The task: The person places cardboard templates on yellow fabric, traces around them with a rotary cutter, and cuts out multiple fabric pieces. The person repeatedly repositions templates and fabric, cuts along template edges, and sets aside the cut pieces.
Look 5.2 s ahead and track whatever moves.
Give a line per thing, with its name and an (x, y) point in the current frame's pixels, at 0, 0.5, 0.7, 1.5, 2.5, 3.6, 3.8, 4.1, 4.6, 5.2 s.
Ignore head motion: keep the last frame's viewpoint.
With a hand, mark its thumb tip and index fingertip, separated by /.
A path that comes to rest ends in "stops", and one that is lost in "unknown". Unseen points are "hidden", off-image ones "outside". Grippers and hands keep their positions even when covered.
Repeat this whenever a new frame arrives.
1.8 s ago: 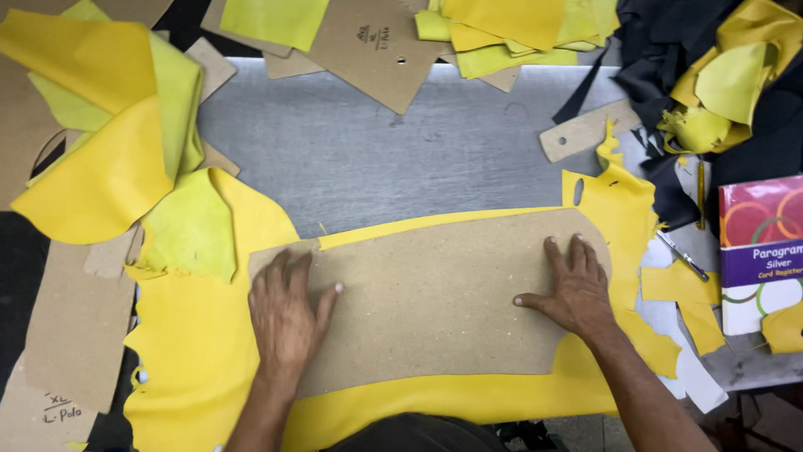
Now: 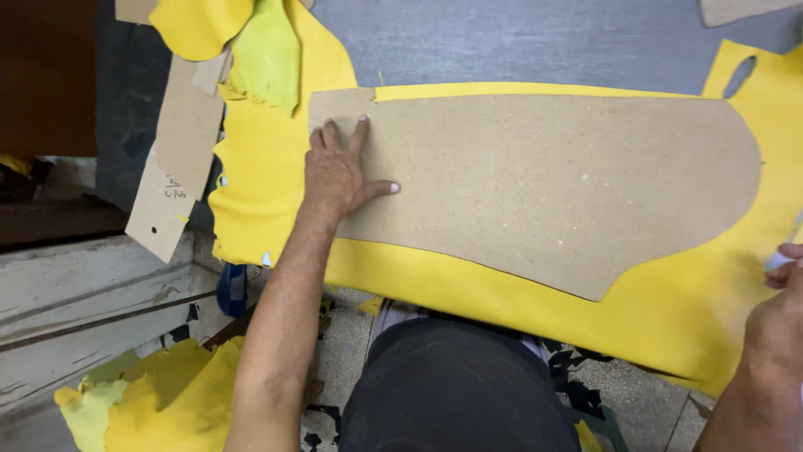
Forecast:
metal cutting knife: (793, 239) (439, 132) (358, 96) (403, 87) (400, 99) (787, 105) (760, 118) (771, 165) (658, 278) (586, 332)
left hand: (396, 193)/(362, 119) (395, 172)/(356, 106) (400, 178)/(359, 109) (405, 183)/(366, 115) (403, 182)/(385, 102) (620, 220)/(659, 161) (667, 227)/(722, 182) (653, 236)/(715, 182) (652, 232)/(718, 179) (654, 242)/(713, 183)
right hand: (783, 273)/(758, 265) (479, 151)/(470, 128) (407, 109)/(387, 96) (464, 117)/(434, 91) (447, 125)/(425, 102) outside/(767, 110) (761, 167)/(746, 125) (751, 216)/(753, 177) (636, 291)/(658, 276) (566, 353)/(586, 331)

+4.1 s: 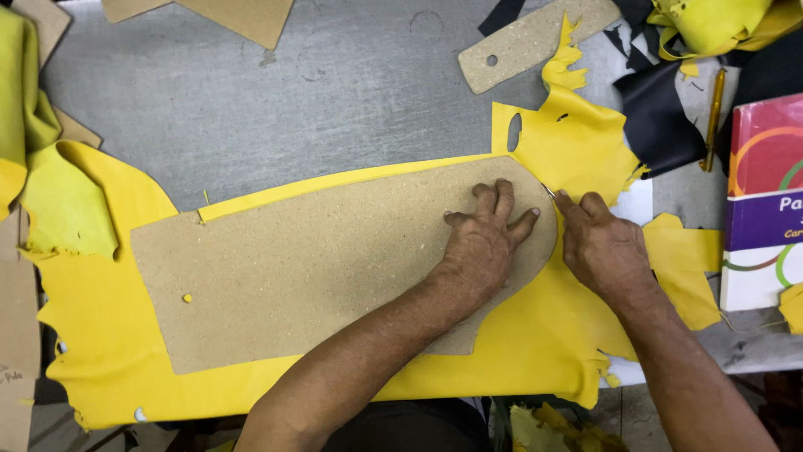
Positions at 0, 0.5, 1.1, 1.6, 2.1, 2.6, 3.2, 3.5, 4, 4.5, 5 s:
metal cutting knife: (556, 198) (510, 320) (474, 374) (411, 374) (222, 361) (256, 353) (506, 342) (482, 355) (289, 329) (185, 243) (192, 241)
left hand: (500, 270)/(531, 210) (499, 265)/(533, 206) (502, 275)/(529, 212) (202, 325)/(210, 280) (217, 306)/(235, 262) (192, 311)/(229, 265) (176, 349)/(217, 274) (181, 322)/(220, 267) (246, 251)/(248, 232) (213, 269)/(220, 248) (261, 243)/(260, 226)
right hand: (569, 229)/(560, 196) (504, 321)/(519, 300) (468, 395)/(479, 367) (411, 389)/(408, 370) (248, 376)/(219, 358) (285, 370)/(264, 345) (543, 369)/(513, 340) (497, 380)/(487, 355) (292, 348)/(294, 327) (185, 265)/(192, 239) (190, 262)/(197, 238)

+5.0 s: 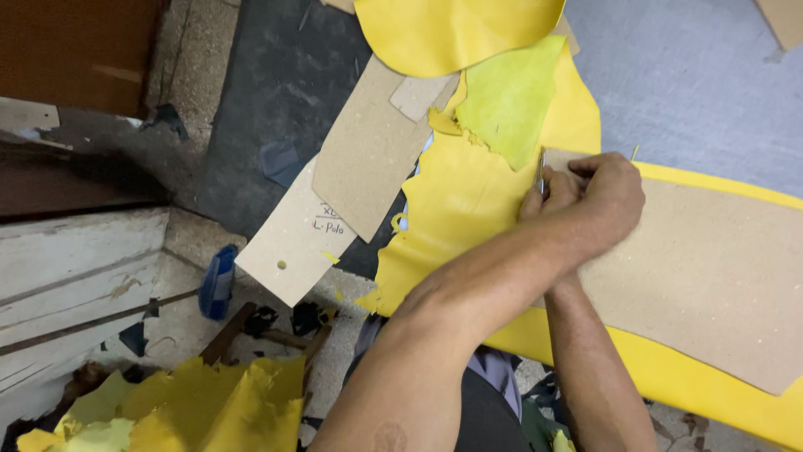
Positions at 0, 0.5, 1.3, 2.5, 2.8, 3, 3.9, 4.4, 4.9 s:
large cardboard sleeve template: (715, 270) (715, 270) (715, 270) (689, 279) (642, 273) (664, 375) outside hidden hidden
metal cutting knife: (542, 178) (519, 291) (613, 180) (679, 381) (680, 408) outside (717, 432) (724, 388) (748, 356)
left hand: (583, 208)/(588, 192) (581, 202)/(590, 191) (572, 243)/(579, 197) (540, 249)/(517, 201) (533, 286)/(535, 260) (540, 343)/(558, 317) (597, 445)/(597, 419) (522, 253)/(500, 224) (559, 226)/(529, 198)
right hand: (529, 197)/(542, 178) (509, 286)/(517, 277) (634, 203)/(626, 183) (674, 370)/(702, 353) (679, 398)/(702, 389) outside outside (712, 385)/(717, 384) (720, 354)/(737, 371)

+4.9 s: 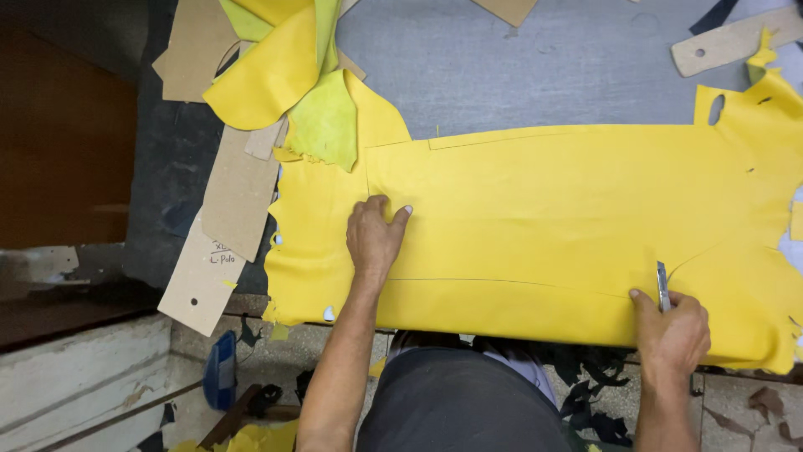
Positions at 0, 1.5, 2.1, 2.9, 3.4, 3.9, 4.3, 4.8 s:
metal cutting knife: (662, 289) (681, 132) (719, 157) hidden hidden hidden hidden outside
yellow leather sleeve piece: (552, 211) (506, 228) (524, 216) stops
yellow leather sleeve piece with lime back: (270, 69) (270, 69) (270, 69) (270, 69) (270, 69) outside (404, 220) (417, 243)
thin yellow leather strip: hidden (542, 131) (538, 140) hidden hidden hidden hidden outside
left hand: (409, 213)/(378, 197) (564, 174)/(565, 153) (608, 147)/(607, 146) (480, 236)/(469, 218) (362, 112)/(334, 85) outside (511, 333)/(525, 331) (374, 271)/(351, 236)
right hand: (635, 294)/(664, 308) (694, 164)/(684, 138) (698, 186)/(716, 153) unknown

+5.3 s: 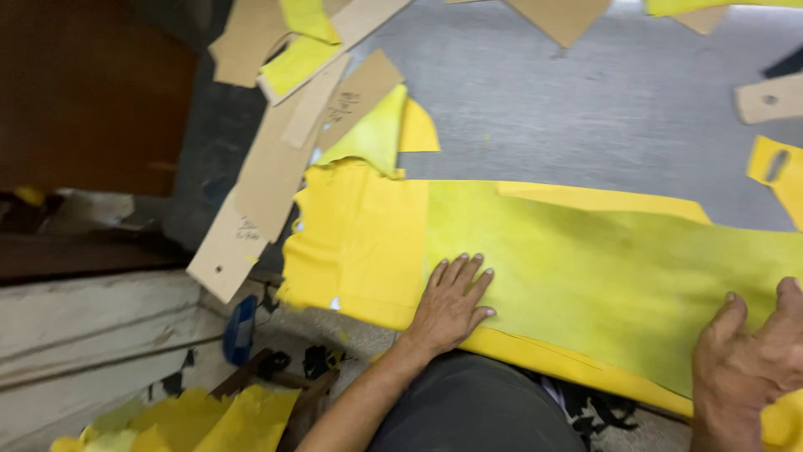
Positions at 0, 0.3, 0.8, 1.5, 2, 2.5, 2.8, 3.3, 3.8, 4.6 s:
large ragged yellow leather hide: (345, 251) (345, 251) (345, 251) (345, 251) (345, 251) (345, 251) (345, 251) (255, 220) (449, 235) (577, 252)
yellow leather sleeve piece: (602, 201) (602, 201) (623, 236) (638, 262) outside hidden hidden hidden hidden outside
yellow leather sleeve piece with lime back: (615, 282) (550, 251) (513, 253) (554, 270) (765, 121) hidden hidden hidden hidden outside
left hand: (489, 316)/(486, 275) (382, 266)/(373, 243) (345, 240)/(330, 233) (515, 277)/(495, 249) (542, 297)/(547, 272) (534, 287)/(535, 269) (443, 270)/(438, 254) (322, 247)/(303, 233) (355, 258)/(359, 267) (344, 277)/(308, 267)
right hand: (730, 315)/(769, 301) (559, 292)/(589, 258) (653, 265)/(678, 241) (628, 279)/(643, 268) outside unknown

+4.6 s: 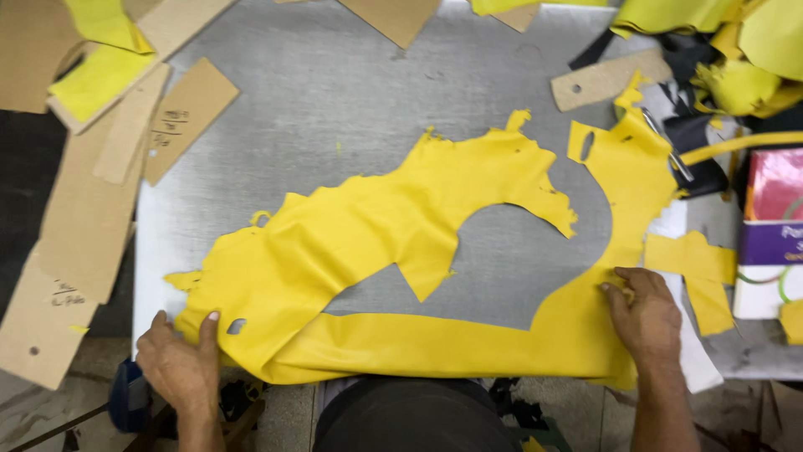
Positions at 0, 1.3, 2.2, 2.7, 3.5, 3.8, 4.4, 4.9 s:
large ragged yellow leather hide: (414, 264) (258, 283) (275, 256) (293, 255) (277, 232) (254, 240) (264, 249) (264, 249)
small cardboard strip template with hole: (610, 79) (610, 79) (610, 79) (610, 79) (610, 79) (610, 79) (606, 84) (606, 200)
left hand: (213, 318)/(165, 316) (66, 180)/(62, 163) (248, 209)/(241, 205) (375, 243)/(381, 229) (297, 250)/(301, 247) (336, 205)/(347, 172) (417, 289)/(417, 259) (395, 272)/(395, 250)
right hand: (609, 285)/(625, 270) (356, 368)/(358, 354) (535, 269)/(543, 264) (593, 250)/(602, 244) (499, 218)/(498, 214) (520, 227)/(533, 206) (543, 126)/(581, 91) (684, 227)/(685, 213)

